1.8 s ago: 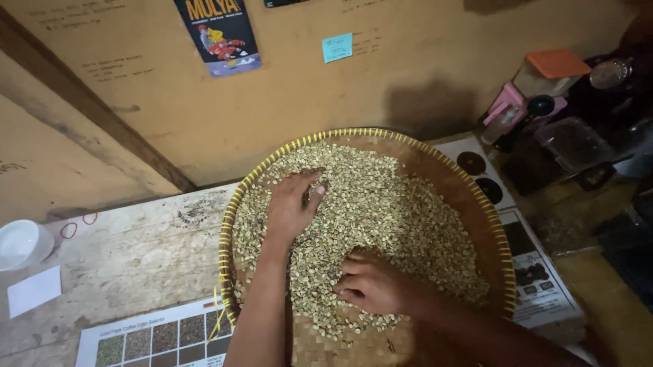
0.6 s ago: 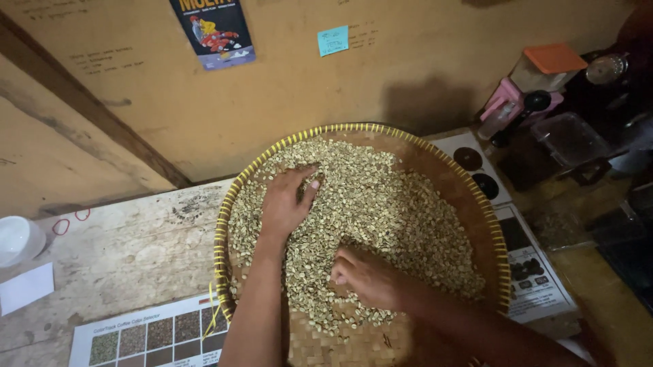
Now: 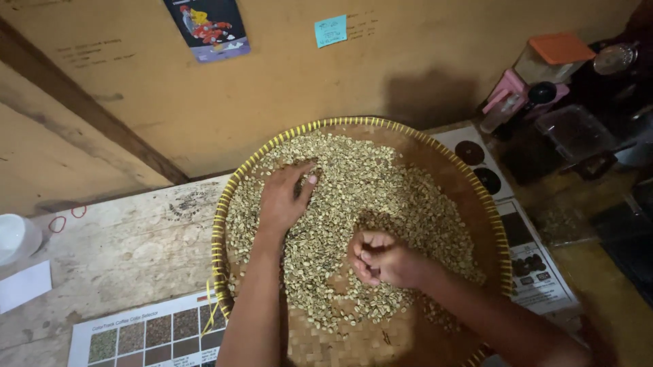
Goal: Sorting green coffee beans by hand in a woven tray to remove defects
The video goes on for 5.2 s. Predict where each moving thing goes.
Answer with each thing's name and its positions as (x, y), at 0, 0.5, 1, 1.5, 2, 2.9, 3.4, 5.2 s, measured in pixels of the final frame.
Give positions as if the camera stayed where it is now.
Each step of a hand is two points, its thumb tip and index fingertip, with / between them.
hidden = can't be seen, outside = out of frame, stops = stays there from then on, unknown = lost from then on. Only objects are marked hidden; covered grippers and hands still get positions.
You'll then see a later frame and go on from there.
left hand: (316, 179)/(313, 166) (313, 179)/(311, 167) (311, 177)/(310, 164) (311, 176)/(310, 163) (311, 176)/(310, 163) (314, 175)/(312, 162) (311, 179)/(310, 163) (288, 168)/(287, 154)
right hand: (362, 255)/(360, 252) (369, 258)/(364, 261) (349, 292)/(345, 294) (345, 311)/(339, 315) (345, 317)/(336, 313) (385, 217)/(383, 233) (594, 154)/(584, 173) (325, 337)/(299, 313)

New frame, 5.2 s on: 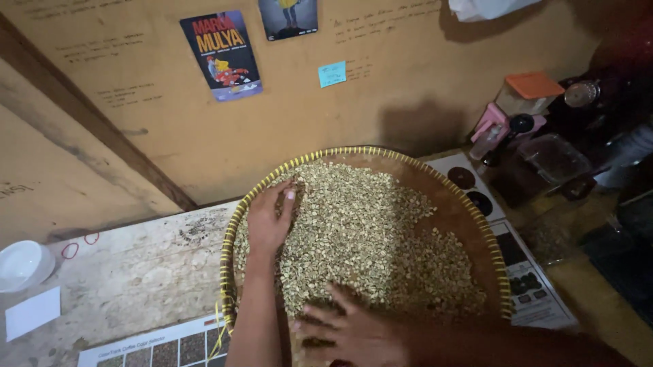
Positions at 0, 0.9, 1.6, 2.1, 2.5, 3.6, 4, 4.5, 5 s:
pile of green coffee beans: (355, 243) (353, 235) (361, 229) (361, 232) (357, 234) (350, 237) stops
left hand: (291, 193)/(290, 180) (282, 191)/(280, 179) (270, 189)/(266, 177) (265, 189)/(260, 178) (265, 189)/(260, 177) (269, 188)/(264, 177) stops
right hand: (328, 358)/(302, 334) (344, 312)/(332, 301) (283, 300)/(280, 288) (289, 259)/(285, 255) (302, 242)/(302, 241) (359, 215)/(358, 220) (371, 211)/(365, 212) (357, 221)/(351, 215) (359, 221)/(356, 215)

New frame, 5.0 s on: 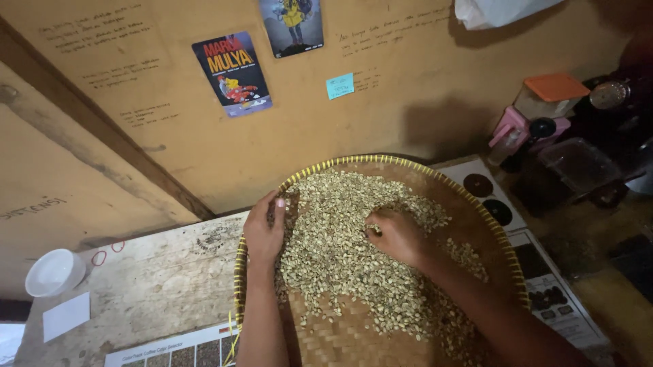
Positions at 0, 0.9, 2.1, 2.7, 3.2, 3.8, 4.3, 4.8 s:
right hand: (369, 231)/(367, 225) (369, 218)/(366, 216) (311, 259)/(303, 250) (403, 261)/(397, 255) (618, 196)/(612, 189) (418, 345)/(403, 278) (364, 216)/(368, 190) (351, 270)/(347, 258)

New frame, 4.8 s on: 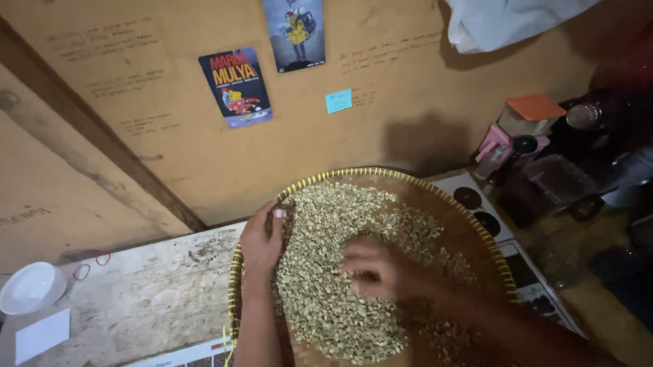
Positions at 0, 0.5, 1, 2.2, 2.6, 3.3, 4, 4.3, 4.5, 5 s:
left hand: (279, 211)/(275, 200) (277, 213)/(274, 201) (281, 215)/(279, 201) (361, 286)/(370, 269) (329, 259)/(326, 242) (331, 261)/(326, 243) (311, 251)/(308, 235) (310, 253)/(311, 242) (309, 255)/(308, 242) (299, 250)/(300, 237)
right hand: (349, 280)/(344, 268) (307, 237)/(304, 214) (358, 346)/(335, 318) (410, 246)/(411, 224) (389, 302)/(373, 290) (410, 249)/(405, 230) (354, 363)/(324, 330) (356, 292)/(346, 278) (344, 341)/(331, 324) (338, 347)/(328, 326)

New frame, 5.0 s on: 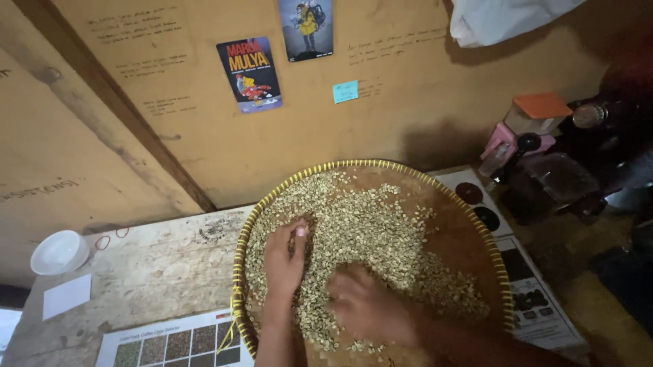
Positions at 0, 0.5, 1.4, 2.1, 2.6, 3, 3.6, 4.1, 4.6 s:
left hand: (302, 232)/(303, 221) (298, 231)/(296, 224) (359, 261)/(360, 240) (265, 229)/(268, 222) (301, 228)/(301, 221) (311, 235)/(295, 218) (382, 276)/(388, 252) (406, 282)/(406, 254) (339, 250)/(345, 233)
right hand: (334, 324)/(325, 304) (299, 281)/(298, 257) (373, 251)/(369, 239) (288, 353)/(280, 333) (295, 264)/(296, 250) (368, 266)/(360, 254) (405, 231)/(394, 226) (403, 233)/(396, 227) (393, 245)/(391, 227)

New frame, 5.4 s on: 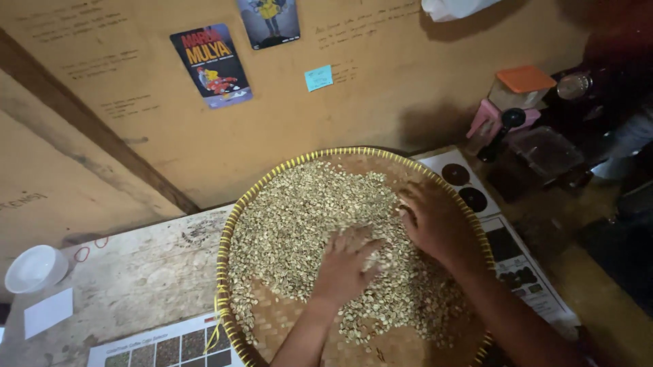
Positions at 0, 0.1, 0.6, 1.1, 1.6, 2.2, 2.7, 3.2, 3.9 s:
left hand: (382, 266)/(383, 239) (361, 259)/(364, 239) (306, 236)/(306, 218) (306, 223)/(294, 212) stops
right hand: (394, 206)/(392, 197) (390, 210)/(396, 195) (378, 254)/(364, 247) (361, 268)/(356, 254) (367, 245)/(368, 242) (348, 283)/(345, 276) (348, 282)/(347, 281) (334, 307)/(330, 302) (331, 307)/(328, 302)

